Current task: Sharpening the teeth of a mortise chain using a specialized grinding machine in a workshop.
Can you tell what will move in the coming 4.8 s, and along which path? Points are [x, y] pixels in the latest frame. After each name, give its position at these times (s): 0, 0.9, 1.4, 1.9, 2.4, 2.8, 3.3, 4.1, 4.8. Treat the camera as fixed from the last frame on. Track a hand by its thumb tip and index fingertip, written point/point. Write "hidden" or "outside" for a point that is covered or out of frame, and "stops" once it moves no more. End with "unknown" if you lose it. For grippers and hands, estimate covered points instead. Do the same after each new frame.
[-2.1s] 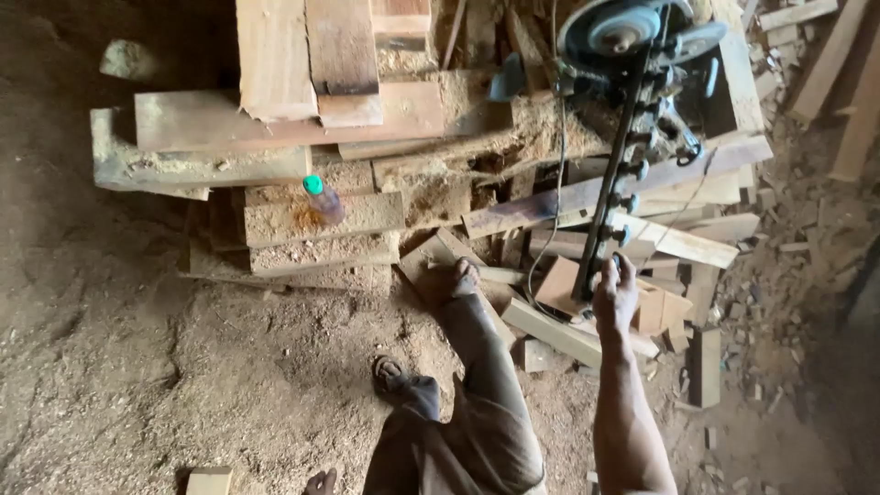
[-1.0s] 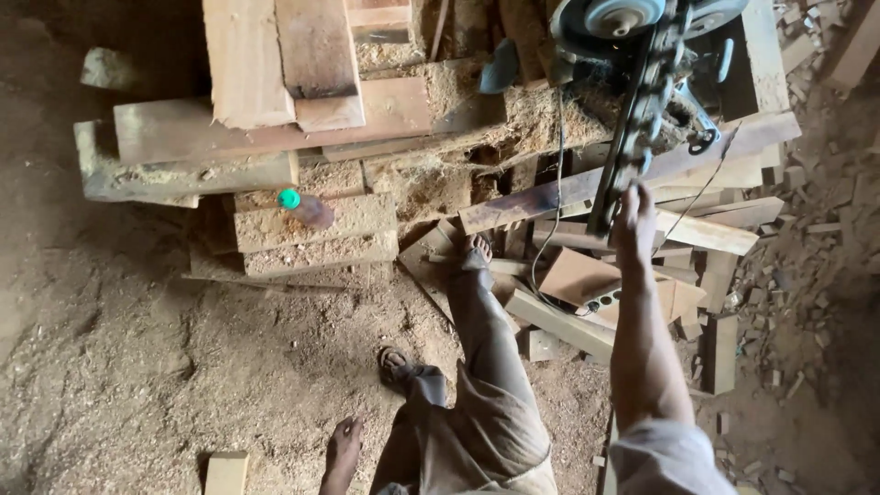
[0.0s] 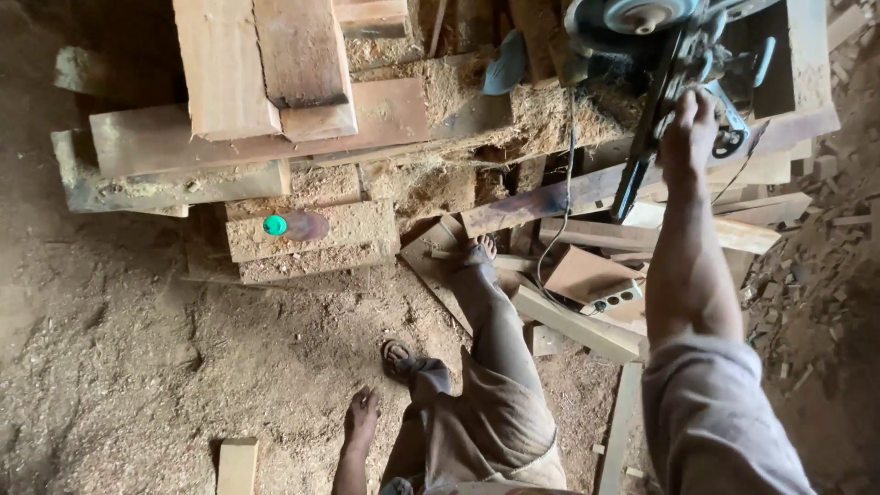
long metal blade clamp with knobs: [698, 41] [646, 194] [697, 51] [677, 113] [661, 158] [696, 58] [690, 76] [640, 195] [681, 72]
left hand: [375, 388]/[368, 388] [346, 445]/[341, 447] [370, 402]/[364, 402] [361, 432]/[353, 432] [363, 427]/[355, 427] [375, 408]/[373, 410] [365, 428]/[365, 431] [353, 447]/[341, 444] [379, 407]/[377, 413]
right hand: [692, 96]/[687, 86] [602, 335]/[603, 317] [685, 112]/[679, 107] [648, 224]/[647, 209] [619, 292]/[617, 274] [686, 111]/[687, 104] [677, 143]/[677, 135] [608, 332]/[612, 317] [693, 90]/[681, 87]

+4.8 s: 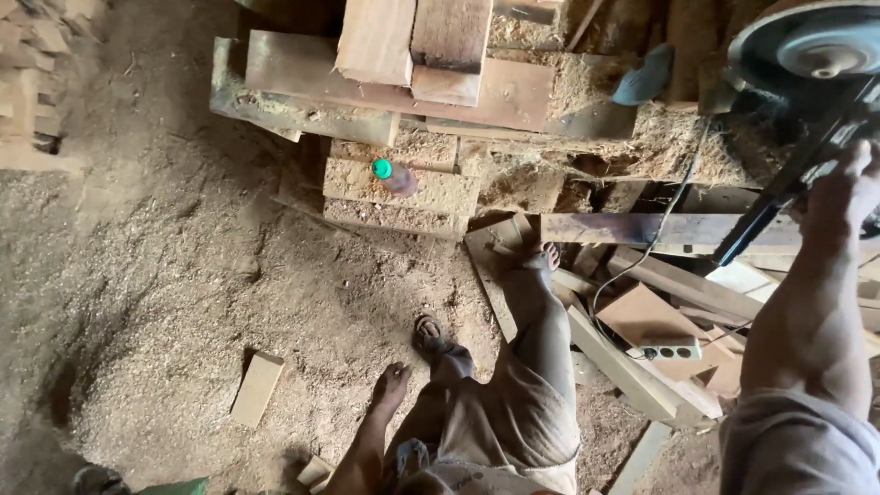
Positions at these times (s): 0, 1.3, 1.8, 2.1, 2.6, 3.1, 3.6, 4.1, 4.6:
long metal blade clamp with knobs: [859, 121] [763, 236] [810, 183] [813, 185] [819, 189] [780, 217] [848, 155] outside [866, 135]
left hand: [412, 363]/[406, 369] [375, 397]/[368, 394] [402, 355]/[395, 354] [406, 347]/[398, 351] [381, 379]/[375, 376] [360, 395]/[355, 394] [394, 360]/[388, 358] [419, 344]/[413, 342] [394, 380]/[387, 380]
right hand: [867, 144]/[851, 138] [669, 370]/[671, 360] [800, 215]/[808, 189] unknown

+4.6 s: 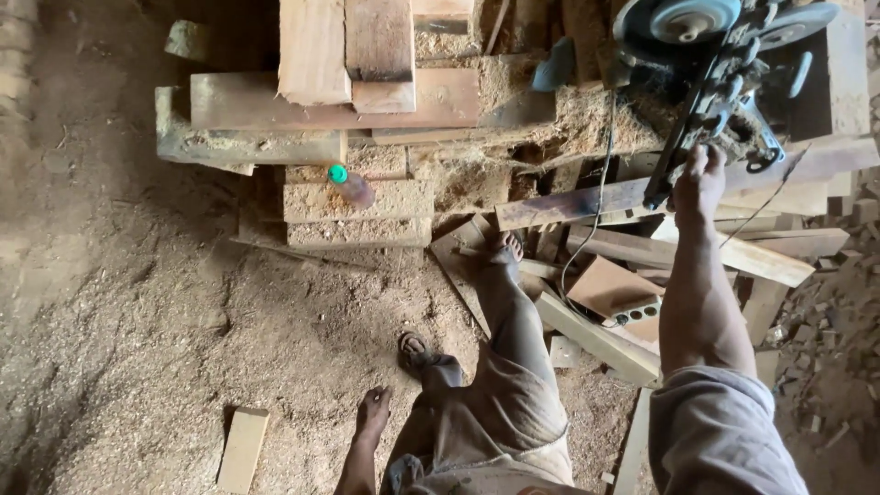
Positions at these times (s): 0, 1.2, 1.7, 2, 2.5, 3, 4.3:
long metal blade clamp with knobs: [729, 71] [728, 63] [740, 39] [727, 73] [691, 152] [707, 116] [718, 103]
left hand: [390, 385]/[384, 388] [395, 360]/[387, 361] [399, 359]/[393, 362] [390, 383]/[384, 386] [367, 410]/[364, 409] [384, 380]/[377, 381] [382, 403]/[376, 404]
right hand: [703, 147]/[702, 144] [703, 141]/[703, 137] [727, 84]/[719, 90] [704, 139]/[706, 135] [647, 268]/[651, 261] [663, 231]/[659, 222] [683, 191]/[685, 185]

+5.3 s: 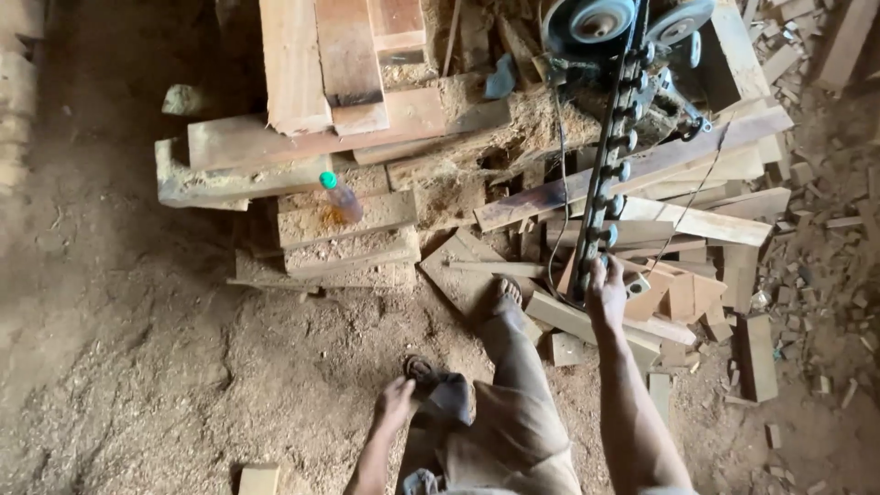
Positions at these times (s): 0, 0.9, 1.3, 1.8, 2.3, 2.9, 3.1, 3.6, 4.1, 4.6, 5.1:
long metal blade clamp with knobs: [619, 144] [621, 155] [617, 154] [625, 152] [630, 170] [622, 263] [656, 267] [661, 287] [624, 286] [636, 322] [648, 355]
left hand: [410, 381]/[404, 376] [594, 276]/[611, 287] [600, 278]/[615, 287] [598, 284]/[604, 285] [552, 300]/[555, 284] [513, 269]/[503, 270] [542, 267]/[520, 257] [571, 272]/[542, 258] [498, 203]/[490, 212] [525, 195]/[520, 204] [569, 214]/[560, 214]
right hand: [598, 261]/[607, 254] [605, 259]/[606, 257] [663, 224]/[640, 212] [644, 66]/[650, 85] [688, 105]/[687, 130] [717, 287]/[714, 287] [746, 295]/[742, 291] [735, 328]/[731, 321] [702, 362]/[702, 366] [700, 406]/[697, 417] [694, 455]/[695, 465]

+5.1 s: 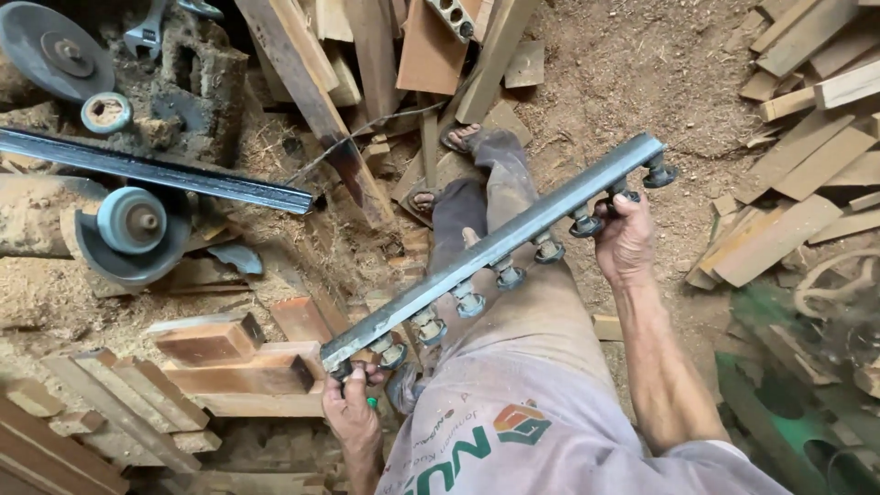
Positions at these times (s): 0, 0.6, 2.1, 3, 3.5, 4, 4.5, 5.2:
long metal blade clamp with knobs: [492, 256] [490, 231] [460, 242] [433, 260] [400, 267] [349, 279] [316, 268] [290, 230]
left hand: [355, 369]/[356, 364] [365, 368]/[377, 369] [383, 399]/[389, 395] [393, 417]/[399, 412] [405, 420]/[418, 413] [439, 411]/[450, 399] [468, 338]/[481, 323] [437, 272]/[458, 259]
right hand: [613, 201]/[625, 197] [572, 160]/[604, 145] [521, 153]/[545, 134] [472, 165]/[489, 142] [403, 146]/[427, 146] [278, 194]/[296, 188] [202, 249]/[214, 233] [189, 220]/[195, 202]

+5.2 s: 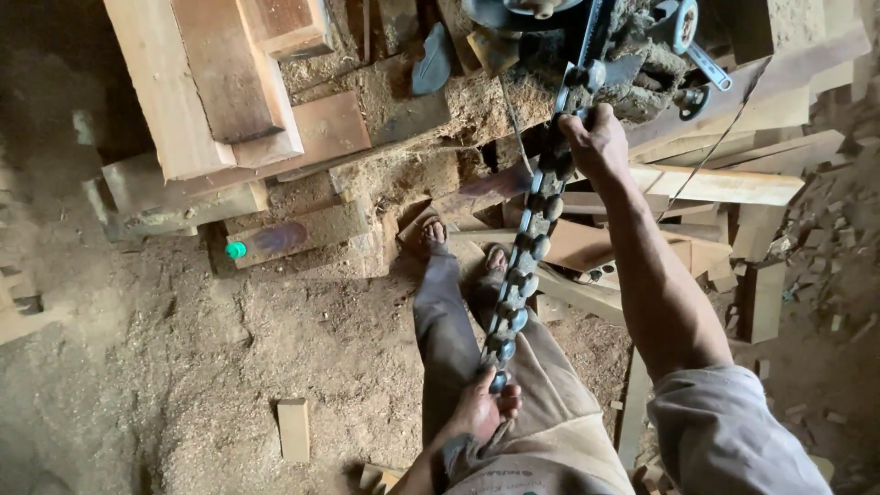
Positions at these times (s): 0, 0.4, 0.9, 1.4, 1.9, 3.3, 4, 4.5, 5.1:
long metal blade clamp with knobs: [540, 220] [557, 180] [565, 169] [551, 164] [548, 173] [556, 169] [536, 198] [558, 125] [579, 67]
left hand: [492, 362]/[508, 380] [519, 334]/[533, 348] [523, 332]/[539, 345] [516, 333]/[531, 345] [514, 336]/[530, 346] [510, 335]/[527, 352] [385, 385]/[393, 381] [368, 400]/[370, 401] [475, 297]/[480, 292]
right hand: [568, 117]/[581, 124] [587, 75]/[594, 83] [609, 197]/[608, 194] [704, 127]/[695, 129] [701, 90]/[697, 88] [590, 245]/[581, 243] [513, 328]/[528, 306] [541, 231]/[553, 208] [573, 119]/[584, 100]

